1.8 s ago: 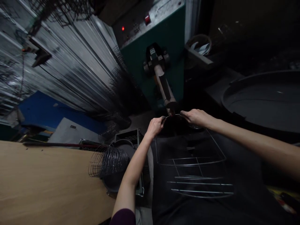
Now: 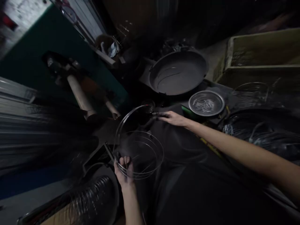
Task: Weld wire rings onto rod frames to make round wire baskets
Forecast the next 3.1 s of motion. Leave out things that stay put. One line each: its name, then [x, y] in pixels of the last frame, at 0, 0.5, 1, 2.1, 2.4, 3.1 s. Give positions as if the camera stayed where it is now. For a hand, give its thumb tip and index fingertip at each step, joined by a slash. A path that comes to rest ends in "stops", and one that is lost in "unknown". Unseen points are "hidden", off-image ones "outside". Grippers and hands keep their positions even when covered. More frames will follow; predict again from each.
round wire basket: [140, 152] [132, 139] [125, 139] [120, 139] stops
left hand: [118, 156]/[120, 161] [112, 148]/[117, 146] [106, 145]/[113, 142] [105, 146]/[113, 142] [104, 145]/[113, 143] [103, 144]/[111, 141]
right hand: [162, 116]/[158, 115] [197, 104]/[209, 112] [169, 108]/[169, 107] [129, 122]/[127, 122] [130, 121]/[128, 121] [127, 121]/[127, 120]

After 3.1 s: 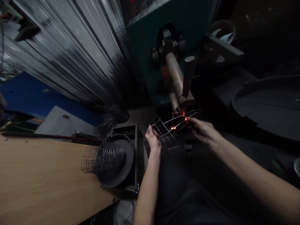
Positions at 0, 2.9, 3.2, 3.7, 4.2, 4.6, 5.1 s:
right hand: [186, 119]/[188, 118] outside [224, 132]/[225, 133] [187, 122]/[191, 123] [187, 121]/[189, 120] [186, 119]/[188, 119] [191, 121]/[191, 120]

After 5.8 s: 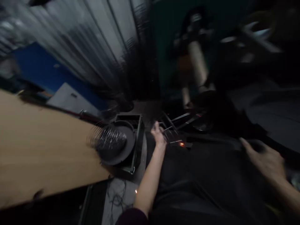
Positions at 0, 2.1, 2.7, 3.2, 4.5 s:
round wire basket: hidden [184, 135] [190, 149] [196, 147] [205, 139]
left hand: [160, 121]/[162, 128] [150, 129]/[155, 133] [179, 149]/[175, 132] [179, 145]/[179, 132] [195, 137]/[186, 118]
right hand: [246, 142]/[248, 145] [197, 145]/[206, 120] [264, 118]/[272, 121] unknown

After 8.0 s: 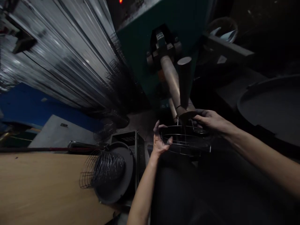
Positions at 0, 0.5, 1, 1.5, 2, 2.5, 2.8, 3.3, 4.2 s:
round wire basket: [186, 140] [183, 138] [182, 138] [186, 145] [217, 187] [203, 175] [206, 176] [203, 178] [205, 163]
curved handle wire: [176, 118] [175, 121] [177, 122] [178, 123] [196, 125] [201, 127] [197, 129] [196, 134] [200, 122]
curved handle wire: [186, 122] [180, 124] [181, 122] [187, 123] [199, 129] [205, 130] [205, 133] [205, 138] [207, 126]
left hand: [172, 138]/[158, 122] [169, 137]/[157, 124] [168, 134]/[155, 121] [170, 140]/[160, 126] [228, 224]/[241, 209] [215, 144]/[213, 138] [209, 147]/[204, 145] [207, 143]/[205, 142] [188, 163]/[184, 139]
right hand: [186, 117]/[188, 115] [182, 120]/[191, 118] [179, 116]/[182, 113] [198, 101]/[195, 102] [227, 143]/[221, 139] [196, 121]/[188, 117] [196, 119]/[194, 110] [199, 179]/[196, 174] [194, 130]/[196, 130]

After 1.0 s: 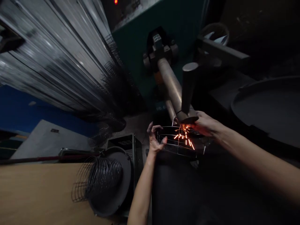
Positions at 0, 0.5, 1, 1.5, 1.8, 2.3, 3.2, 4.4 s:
round wire basket: [182, 141] [187, 149] [221, 193] [205, 180] [208, 181] [206, 184] [206, 167] [187, 137]
curved handle wire: [176, 125] [177, 126] [195, 128] [200, 130] [196, 131] [196, 137] [199, 125] hidden
curved handle wire: [180, 125] [186, 125] [198, 131] [205, 133] [205, 135] [205, 141] [207, 128] hidden
left hand: [167, 138]/[153, 124] [170, 144]/[159, 129] outside/[250, 219] [217, 148]/[214, 141] [211, 151]/[205, 148] [209, 146]/[205, 145] [190, 168]/[184, 143] [178, 138]/[168, 125]
right hand: [178, 119]/[181, 116] [196, 103]/[193, 104] [228, 145]/[220, 141] [194, 124]/[187, 119] [194, 121]/[192, 112] [202, 185]/[198, 179] [194, 133]/[196, 133] [178, 118]/[187, 114]

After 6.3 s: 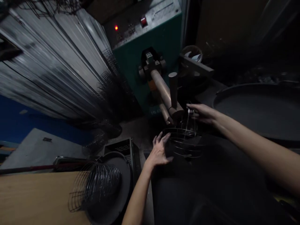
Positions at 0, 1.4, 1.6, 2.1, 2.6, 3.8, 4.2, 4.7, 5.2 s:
round wire basket: [187, 142] [223, 215] [221, 211] [217, 203] [214, 201] [200, 176] [186, 173] [177, 153] [170, 145]
curved handle wire: [188, 116] [186, 141] [182, 134] [175, 124] [174, 124] [192, 117] [190, 120] [186, 124] [185, 127]
curved handle wire: [195, 119] [187, 142] [183, 134] [176, 124] [175, 124] [193, 118] [191, 121] [188, 127] [188, 132]
left hand: [174, 157]/[169, 135] [175, 148]/[178, 140] [175, 141]/[178, 134] [166, 130]/[169, 124] [167, 129]/[168, 127] [149, 149]/[150, 147] [158, 165]/[160, 166] [155, 148]/[159, 148] [151, 146]/[154, 142]
right hand: [187, 109]/[191, 113] [205, 143]/[191, 137] [201, 136]/[187, 131] [190, 126]/[179, 121] [189, 126]/[181, 122] [210, 129]/[207, 131] [235, 144]/[225, 138] outside/[298, 176] unknown

